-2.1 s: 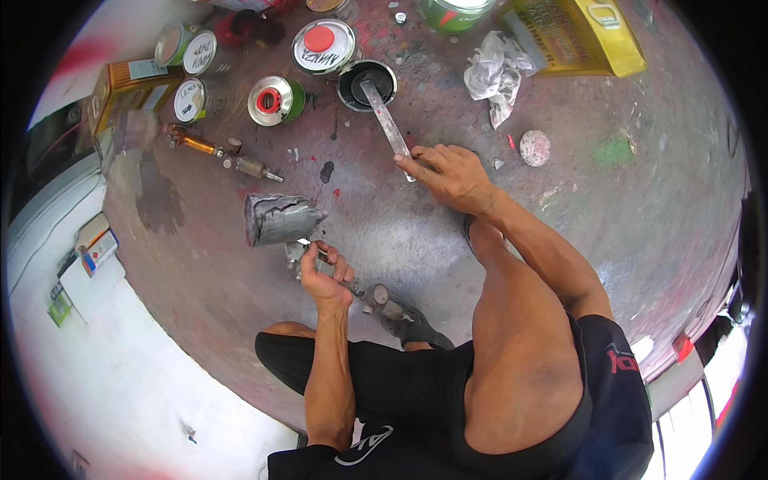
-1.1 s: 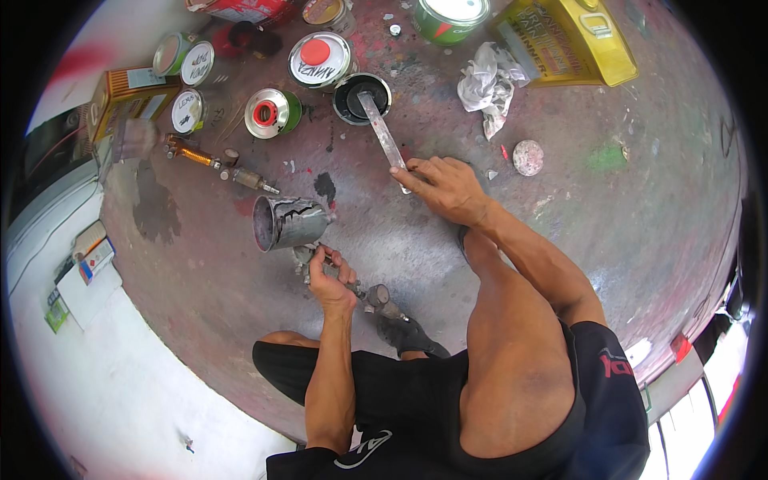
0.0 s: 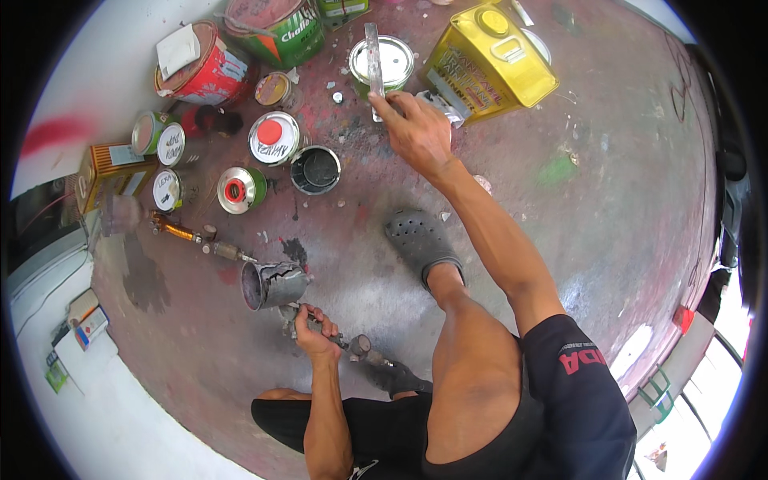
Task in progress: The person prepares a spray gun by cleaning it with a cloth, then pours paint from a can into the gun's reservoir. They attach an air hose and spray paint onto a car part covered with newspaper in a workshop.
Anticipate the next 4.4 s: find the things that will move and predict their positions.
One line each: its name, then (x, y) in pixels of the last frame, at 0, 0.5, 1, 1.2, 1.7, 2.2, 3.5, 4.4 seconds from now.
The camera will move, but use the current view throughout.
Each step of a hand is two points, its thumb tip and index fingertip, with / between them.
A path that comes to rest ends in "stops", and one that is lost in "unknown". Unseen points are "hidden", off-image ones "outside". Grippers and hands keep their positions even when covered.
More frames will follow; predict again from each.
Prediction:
metal spray gun with cup: (286, 296) (298, 284) (322, 252) (319, 257) (350, 250) stops
white cleaning rag: (444, 109) (442, 110) (492, 139) (515, 152) (558, 123) (569, 109) (578, 164) (562, 135)
yellow rectangular thinner can: (487, 65) (487, 65) (487, 65) (487, 65) (487, 65) (518, 91) (515, 100) (495, 78)
left hand: (299, 307)/(309, 310) (312, 298)/(316, 301) (331, 275)/(320, 272) (340, 281)/(309, 273) (456, 66)/(524, 21) (490, 79)/(557, 67) (558, 136)/(582, 128) (470, 95)/(495, 27)
right hand: (393, 118)/(370, 97) (417, 145)/(420, 119) (505, 142)/(495, 137) (545, 152)/(532, 151) (561, 116)/(559, 116) (572, 113)/(570, 101) (587, 165)/(580, 151) (566, 137)/(560, 124)

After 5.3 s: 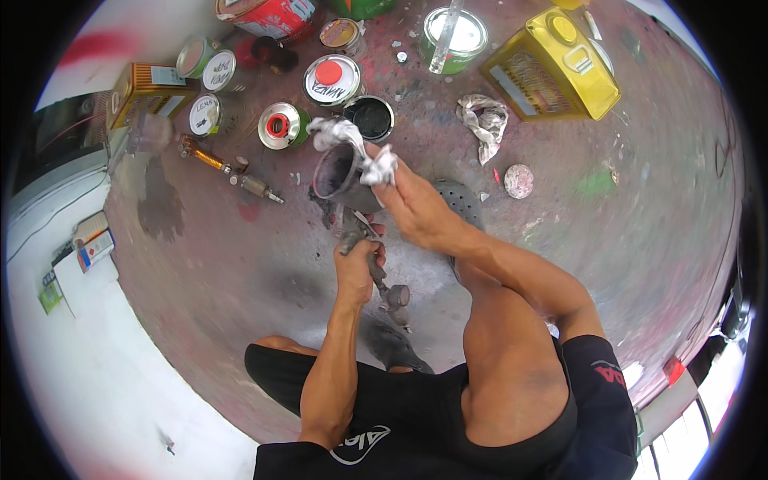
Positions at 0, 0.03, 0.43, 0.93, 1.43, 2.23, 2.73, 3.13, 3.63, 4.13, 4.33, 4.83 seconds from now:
metal spray gun with cup: (352, 210) (350, 209) (351, 220) (349, 248) (351, 258) (358, 259) (359, 258) (344, 254) (329, 247) (311, 245) (319, 247) (322, 237)
white cleaning rag: (358, 149) (357, 147) (365, 152) (394, 214) (392, 220) (390, 235) (392, 236) (380, 239) (358, 257) (334, 276) (351, 236) (395, 253)
left hand: (372, 243)/(371, 222) (372, 242)/(370, 219) (369, 251)/(365, 230) (333, 274)/(321, 249) (336, 282)/(326, 254) (341, 282)/(332, 256) (339, 279)/(333, 253) (322, 274)/(312, 248) (312, 275)/(300, 249) (306, 275)/(290, 254) (309, 277)/(295, 254) (311, 269)/(299, 247)
right hand: (377, 181)/(365, 153) (378, 185)/(366, 153) (389, 180)/(380, 178) (423, 231)/(401, 204) (407, 284)/(392, 266) (426, 281)/(410, 264) (426, 278)/(410, 261) (407, 282)/(381, 265) (393, 280)/(363, 259) (368, 282)/(334, 265) (387, 260)/(352, 254) (422, 264)/(390, 241)

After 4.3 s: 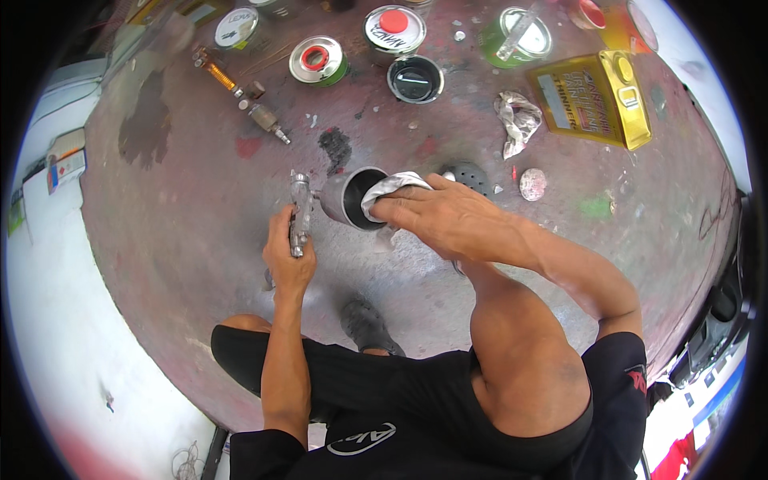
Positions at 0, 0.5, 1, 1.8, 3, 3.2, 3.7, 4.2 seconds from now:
metal spray gun with cup: (322, 204) (326, 194) (559, 258) (600, 249) (406, 191) (351, 189) (353, 196) (369, 186)
white cleaning rag: (391, 190) (440, 218) (525, 280) (554, 278) (593, 187) (600, 195) stops
left hand: (302, 235)/(294, 206) (306, 227)/(299, 198) (534, 261)/(548, 227) (581, 247)/(587, 227) (412, 206)/(399, 195) (366, 209)/(353, 208) (379, 222)/(343, 209) (453, 100)/(432, 86)
right hand: (410, 229)/(375, 213) (452, 240)/(422, 208) (532, 277)/(535, 268) (550, 286)/(551, 278) (572, 190)/(593, 179) (538, 170)/(553, 160) (528, 127)/(545, 116) (538, 166)/(545, 163)

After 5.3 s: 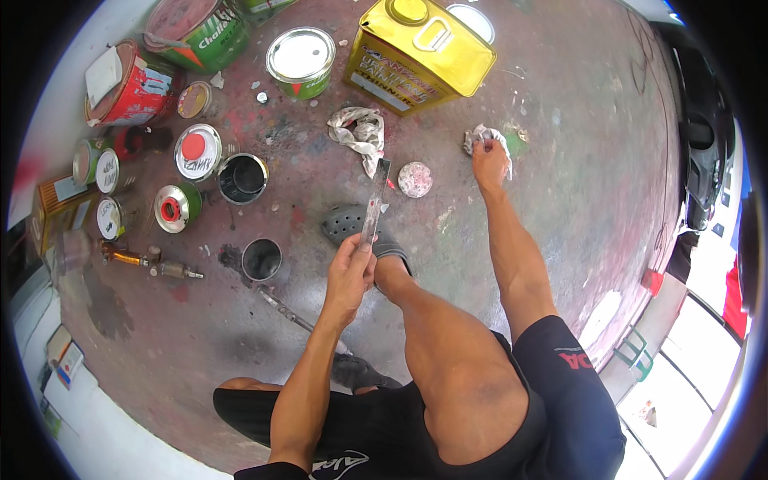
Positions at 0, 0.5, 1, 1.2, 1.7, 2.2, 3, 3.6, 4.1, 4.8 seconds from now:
flat metal stirring stick: (374, 206) (393, 178) (423, 176) (430, 176) (411, 187) (404, 227) (209, 355) (223, 359) (232, 368) (237, 337)
white cleaning rag: (487, 144) (494, 158) (455, 169) (425, 174) (464, 160) (480, 136) (444, 117) stops
small open can of black paint: (242, 178) (242, 178) (242, 178) (242, 178) (242, 178) (242, 178) (242, 178) (232, 74) (243, 62) (252, 66)
left hand: (364, 245)/(371, 242) (387, 211)/(392, 210) (415, 209)/(418, 211) (419, 204)/(422, 206) (403, 221)/(406, 221) (390, 268)/(392, 240) (247, 357)/(212, 344) (238, 359)/(229, 355) (233, 355)/(231, 357) (239, 335)/(243, 329)
right hand: (470, 141)/(484, 141) (498, 161)/(510, 157) (455, 165)/(447, 166) (429, 165)/(417, 169) (473, 150)/(454, 150) (476, 120)/(472, 122) (254, 207)/(240, 138) (243, 96)/(232, 40) (248, 84)/(248, 33) (290, 90)/(292, 27)

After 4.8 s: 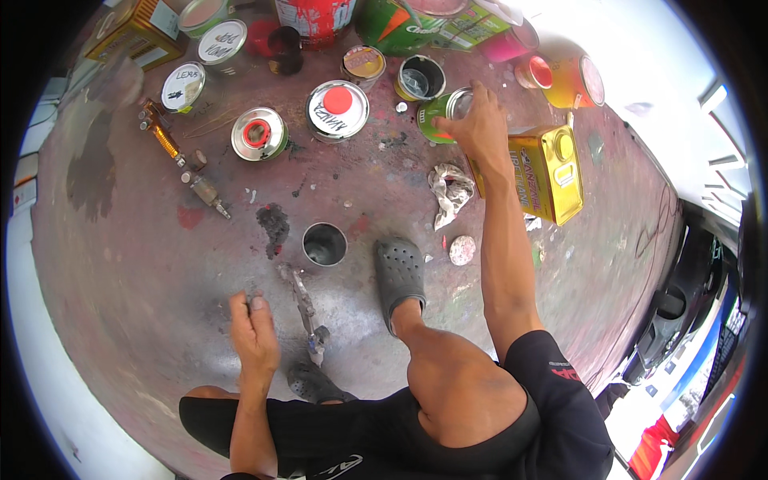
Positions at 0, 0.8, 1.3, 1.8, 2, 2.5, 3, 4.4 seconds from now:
metal spray gun with cup: (305, 274) (305, 274) (305, 274) (305, 274) (305, 274) (305, 274) (234, 305) (342, 275)
flat metal stirring stick: (250, 302) (379, 221) (381, 218) (352, 140) (337, 114) stops
green round tin of clear coat: (450, 116) (401, 201) (408, 201) (408, 201) (408, 201) (409, 202) (407, 201) (462, 293)
round metal tin lid: (464, 109) (411, 206) (415, 206) (452, 162) (431, 161) (429, 170) stops
left hand: (256, 301)/(259, 297) (378, 227)/(379, 236) (381, 224)/(382, 231) (372, 158)/(403, 132) (356, 133)/(382, 108) (296, 306)/(261, 291) (253, 310)/(251, 307) (334, 291)/(317, 271)
right hand: (436, 125)/(474, 81) (401, 230)/(410, 175) (404, 228)/(416, 174) (482, 157)/(451, 142) (468, 162)/(440, 151) (394, 240)/(448, 193) (383, 219)/(432, 181) (443, 306)/(523, 226)

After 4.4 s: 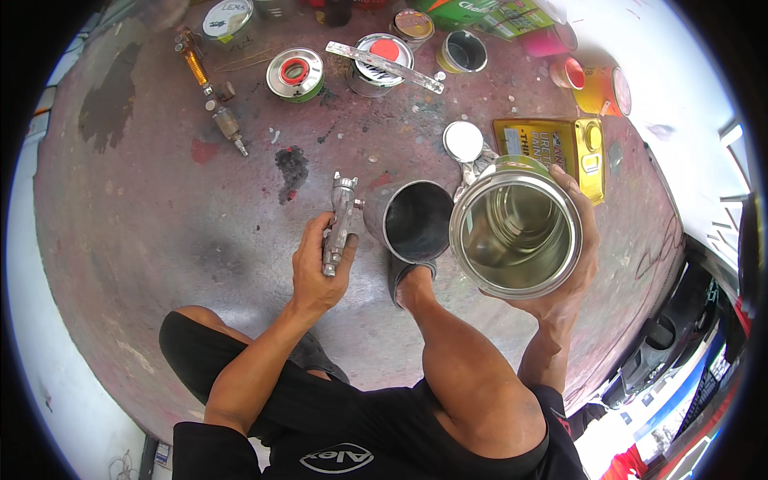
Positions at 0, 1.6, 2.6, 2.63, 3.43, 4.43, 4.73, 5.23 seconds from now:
metal spray gun with cup: (365, 222) (370, 229) (373, 236) (373, 236) (353, 231) (235, 246) (221, 255) (203, 266)
green round tin of clear coat: (516, 228) (499, 241) (500, 247) (501, 246) (480, 203) (367, 141) stops
left hand: (351, 240)/(336, 216) (364, 247)/(346, 223) (365, 252)/(349, 228) (365, 252)/(349, 228) (350, 248)/(339, 222) (263, 252)/(256, 241) (254, 265)/(239, 253) (240, 273)/(230, 260)
right hand: (477, 259)/(572, 180) (491, 244)/(572, 191) (494, 252)/(573, 198) (491, 256)/(572, 196) (454, 262)/(516, 159) (327, 218)/(342, 159) (276, 105)/(343, 58) (266, 117)/(314, 51)

